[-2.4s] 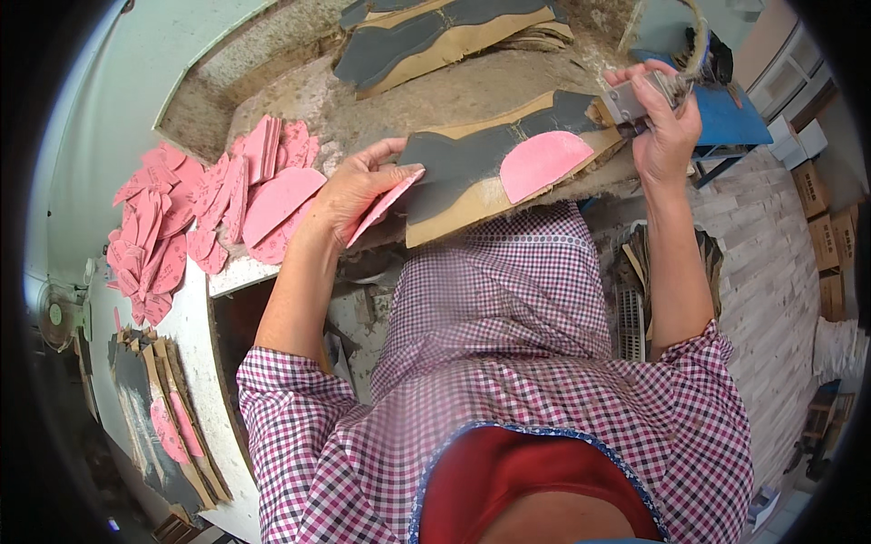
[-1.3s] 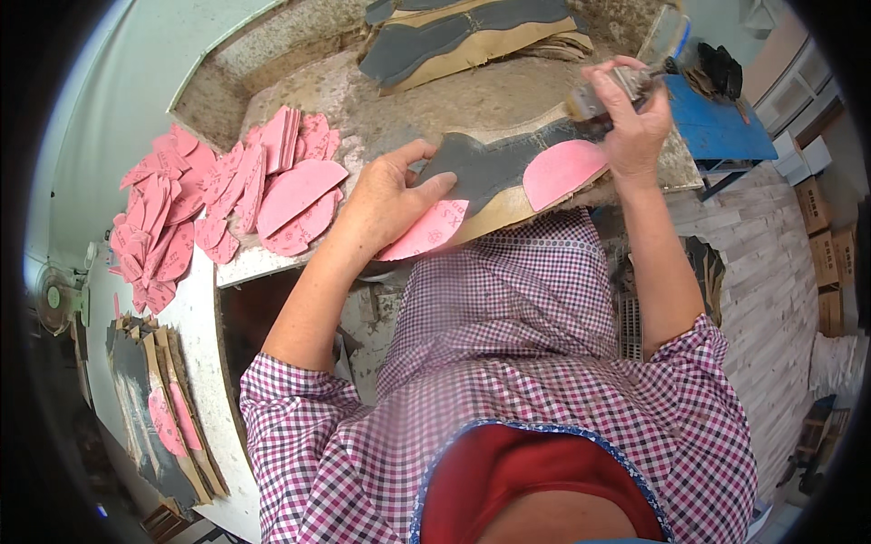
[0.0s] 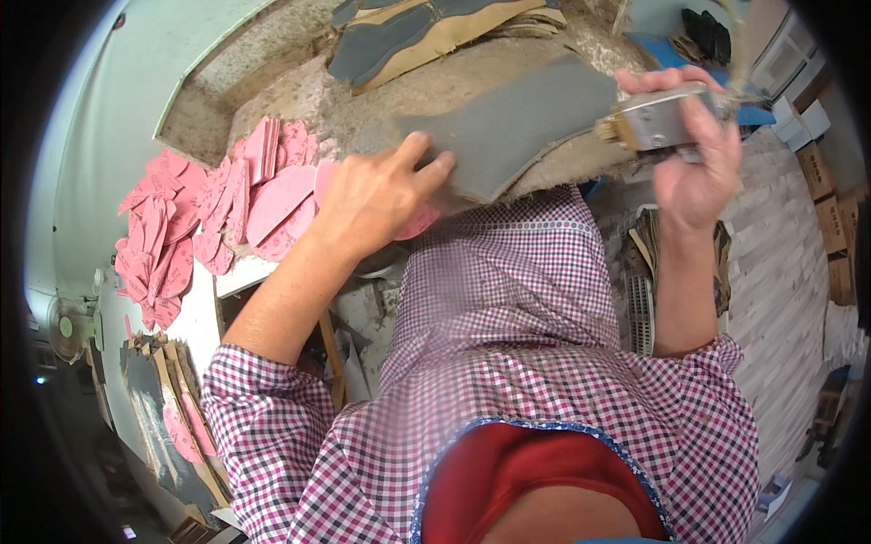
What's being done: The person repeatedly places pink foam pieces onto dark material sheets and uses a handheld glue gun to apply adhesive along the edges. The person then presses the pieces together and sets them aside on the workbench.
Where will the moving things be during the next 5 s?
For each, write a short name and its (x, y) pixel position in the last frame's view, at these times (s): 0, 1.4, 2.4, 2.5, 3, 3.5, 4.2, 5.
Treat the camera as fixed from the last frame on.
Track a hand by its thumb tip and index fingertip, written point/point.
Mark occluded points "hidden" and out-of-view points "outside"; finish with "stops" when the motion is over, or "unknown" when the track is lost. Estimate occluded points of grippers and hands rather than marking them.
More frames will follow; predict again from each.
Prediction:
metal glue spray gun: (659, 120) (643, 76) (666, 102) (673, 107) (655, 121) stops
dark and tan sheet with pink piece: (510, 129) (507, 132) (189, 426) (177, 410) stops
pink half-round foam piece: (416, 222) (414, 235) (246, 483) (239, 474) (282, 188) hidden hidden hidden
stack of dark and tan sheets: (435, 33) (435, 33) (435, 33) (435, 33) (435, 33) (435, 33) outside outside
left hand: (415, 172)/(450, 148) (404, 195)/(427, 160) (222, 481)/(223, 486) (215, 479)/(206, 491) (249, 159)/(241, 150) (454, 12)/outside (466, 9)/outside (471, 45)/outside
right hand: (695, 100)/(684, 68) (661, 60)/(658, 54) (690, 94)/(678, 83) (694, 98)/(683, 86) (676, 105)/(669, 102) stops

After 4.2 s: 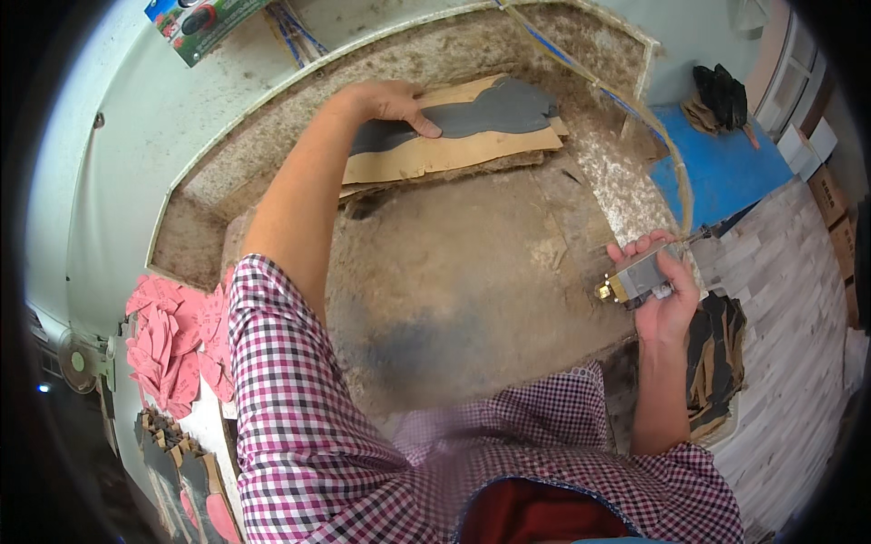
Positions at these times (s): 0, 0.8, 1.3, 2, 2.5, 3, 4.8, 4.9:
metal glue spray gun: (642, 276) (640, 272) (666, 264) (622, 329) (572, 315) (645, 296) (636, 305) (619, 312)
pink half-round foam piece: hidden hidden (277, 356) (277, 356) (273, 351) (250, 317) (503, 348) (503, 348)
stack of dark and tan sheets: (456, 132) (466, 148) (487, 267) (438, 454) stops
left hand: (437, 140)/(419, 94) (443, 195)/(431, 137) (462, 236)/(472, 157) (276, 340)/(266, 311) (271, 372)/(259, 337) (247, 329)/(247, 315) (374, 337)/(342, 303) (373, 337)/(343, 304)
right hand: (662, 254)/(660, 234) (660, 250)/(657, 233) (696, 252)/(687, 235) (646, 321)/(665, 259) (566, 306)/(593, 258) (687, 278)/(677, 250) (631, 290)/(647, 261) (615, 300)/(633, 267)

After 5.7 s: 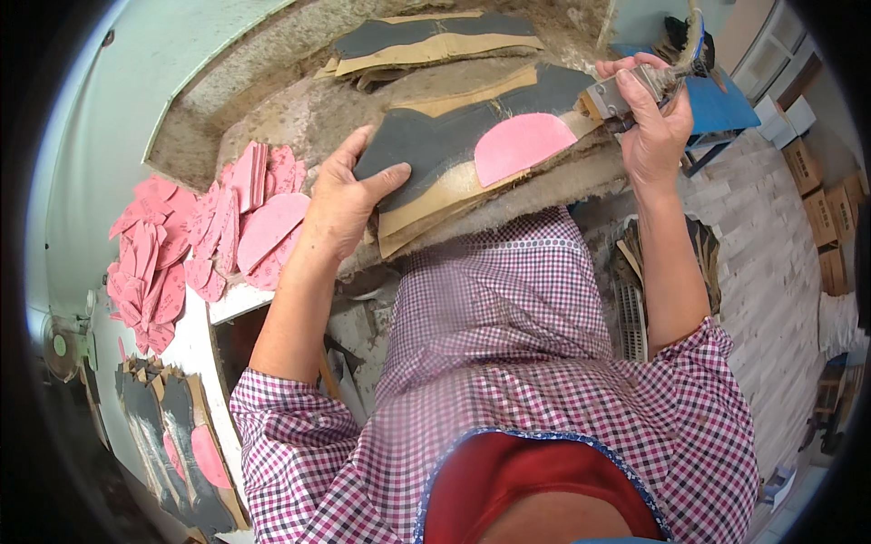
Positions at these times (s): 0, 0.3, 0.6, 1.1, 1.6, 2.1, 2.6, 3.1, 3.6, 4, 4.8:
metal glue spray gun: (621, 94) (597, 29) (537, 51) (599, 50) (537, 97) (674, 93) (592, 145) (647, 86) (534, 62) (614, 81) (596, 112)
pink half-round foam piece: (523, 147) (525, 147) (514, 146) (523, 144) (504, 154) (524, 83) hidden hidden hidden hidden (158, 356)
dark and tan sheet: (479, 143) (477, 142) (466, 148) (473, 144) (459, 151) (480, 69) (478, 139) (487, 136) (454, 150) (478, 131) (146, 372)
left hand: (411, 169)/(400, 131) (409, 171)/(399, 135) (408, 172)/(401, 135) (407, 176)/(396, 133) (406, 176)/(395, 133) (399, 80)/(397, 37) (419, 215)/(430, 186) (408, 216)/(422, 193) (408, 223)/(428, 205) (401, 203)/(411, 169) (156, 446)/(148, 437)
right hand: (626, 73)/(637, 58) (575, 23)/(595, 10) (519, 39)/(533, 18) (579, 38)/(598, 20) (534, 83)/(550, 56) (705, 80)/(699, 58) (616, 125)/(614, 92) (639, 71)/(653, 62) (523, 50)/(532, 25) (636, 58)/(635, 47) (614, 92)/(589, 85)

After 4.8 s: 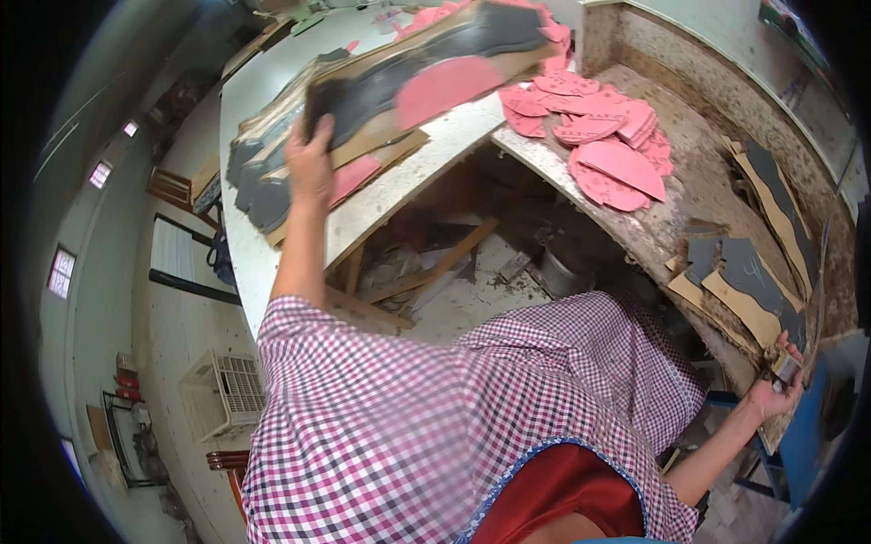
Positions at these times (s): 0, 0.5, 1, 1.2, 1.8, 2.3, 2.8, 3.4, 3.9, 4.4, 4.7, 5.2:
metal glue spray gun: (783, 367) (782, 373) (774, 376) (773, 378) (805, 377) (799, 363) (787, 404) (777, 405) (802, 399) (794, 354) (806, 371) (817, 388)
pink half-round foam piece: (448, 90) (337, 175) stops
dark and tan sheet: (415, 79) (333, 149) stops
dark and tan sheet marked 4: (751, 288) (751, 288) (751, 288) (751, 288) (751, 288) (751, 288) (751, 288) (751, 288) (751, 288) (756, 309) (767, 319) (754, 319)
pink half-round foam piece: hidden hidden hidden (640, 119) (649, 182) (656, 168) (774, 280) (762, 337) (761, 335) (757, 326) (771, 344) (755, 345)
left hand: (331, 116)/(330, 102) (274, 170)/(250, 146) (607, 137)/(586, 122) (629, 112)/(621, 107) (640, 195)/(640, 161) (645, 184)/(643, 141) (772, 268)/(771, 256) (766, 327)/(766, 312) (761, 324)/(781, 268) (731, 267)/(732, 235) (751, 270)/(753, 253) (727, 279)/(736, 266)
right hand: (799, 371)/(797, 351) (797, 376)/(795, 355) (792, 382)/(793, 366) (791, 384)/(791, 370) (819, 382)/(827, 371) (805, 353)/(814, 351) (802, 414)/(803, 403) (791, 413)/(792, 404) (815, 404)/(819, 397) (803, 349)/(812, 342) (812, 361)/(820, 361) (829, 383)/(837, 381)

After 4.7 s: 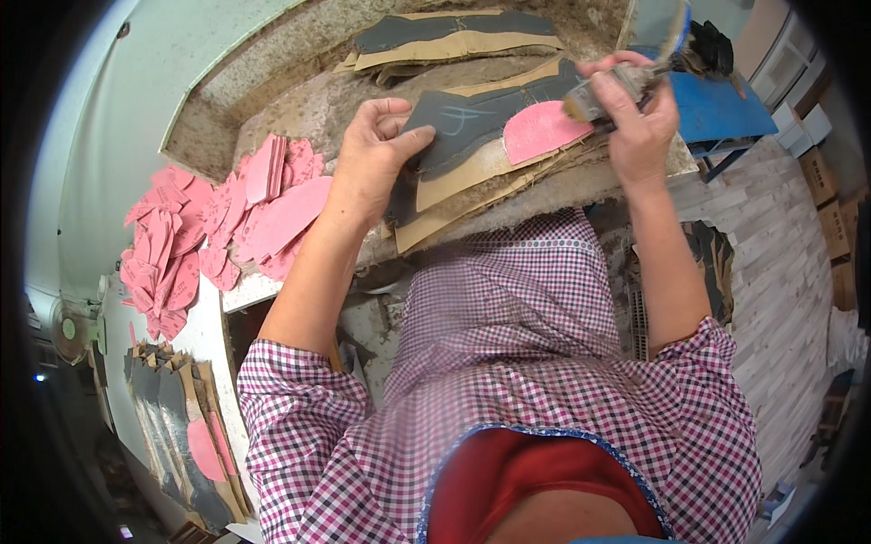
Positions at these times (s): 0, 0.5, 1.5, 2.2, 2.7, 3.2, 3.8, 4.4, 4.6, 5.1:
metal glue spray gun: (610, 91) (644, 81) (566, 90) (586, 120) (689, 119) (588, 152) (626, 97) (627, 73) (635, 117) (630, 160)
dark and tan sheet marked 4: (501, 129) (484, 154) (465, 185) (465, 189) (491, 81) (488, 158) (491, 148) (499, 142) (500, 136) (172, 257)
pink half-round foam piece: (544, 131) (528, 159) (487, 201) (495, 202) (507, 114) hidden hidden hidden hidden (147, 323)
left hand: (428, 131)/(420, 112) (417, 174)/(418, 146) (411, 221)/(403, 182) (406, 219)/(398, 181) (432, 97)/(435, 49) (426, 214)/(445, 199) (431, 221)/(441, 205) (433, 218)/(445, 195) (418, 204)/(436, 168) (212, 240)/(206, 222)
right hand: (600, 77)/(612, 61) (650, 59)/(658, 41) (557, 75)/(575, 55) (584, 105)/(598, 85) (727, 109)/(721, 80) (608, 127)/(609, 95) (614, 81)/(630, 66) (636, 56)/(644, 47) (666, 97)/(655, 86) (646, 141)/(626, 128)

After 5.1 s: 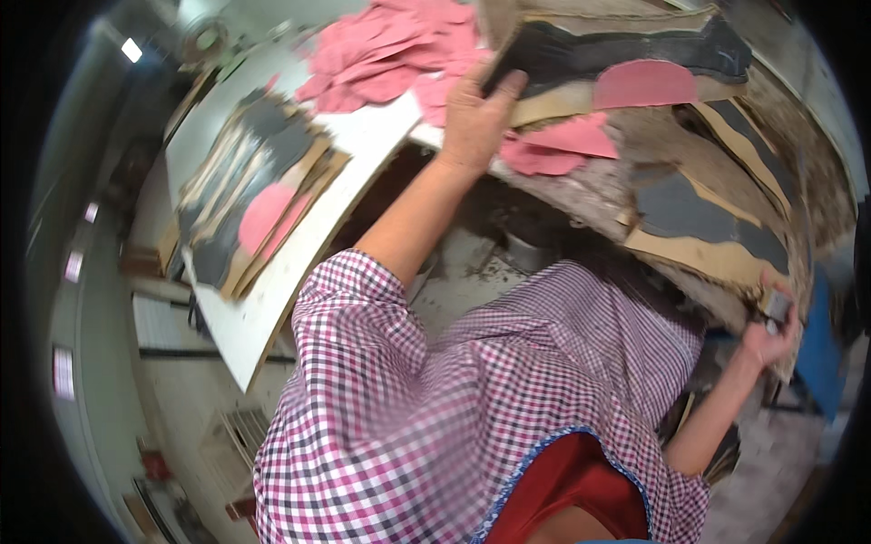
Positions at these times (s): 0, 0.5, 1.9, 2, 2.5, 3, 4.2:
metal glue spray gun: (774, 307) (776, 322) (799, 308) (800, 310) (791, 315) (785, 338) (808, 327)
dark and tan sheet marked 4: (619, 65) (239, 176) (295, 189) stops
pink half-round foam piece: (644, 84) (249, 183) (291, 213) stops
pink printed foam piece: hidden hidden (623, 147) (624, 153) (619, 160) (718, 149) (746, 286)
left hand: (517, 79)/(516, 60) (197, 232)/(185, 229) (606, 161)/(605, 139) (609, 170)/(606, 154) (614, 178)/(602, 152) (704, 156)/(699, 147) (736, 260)/(749, 223)
right hand: (791, 304)/(787, 285) (796, 320)/(792, 305) (803, 306)/(817, 296) (801, 304)/(815, 297) (807, 315)/(809, 303) (801, 341)/(799, 332) (818, 325)/(824, 317)

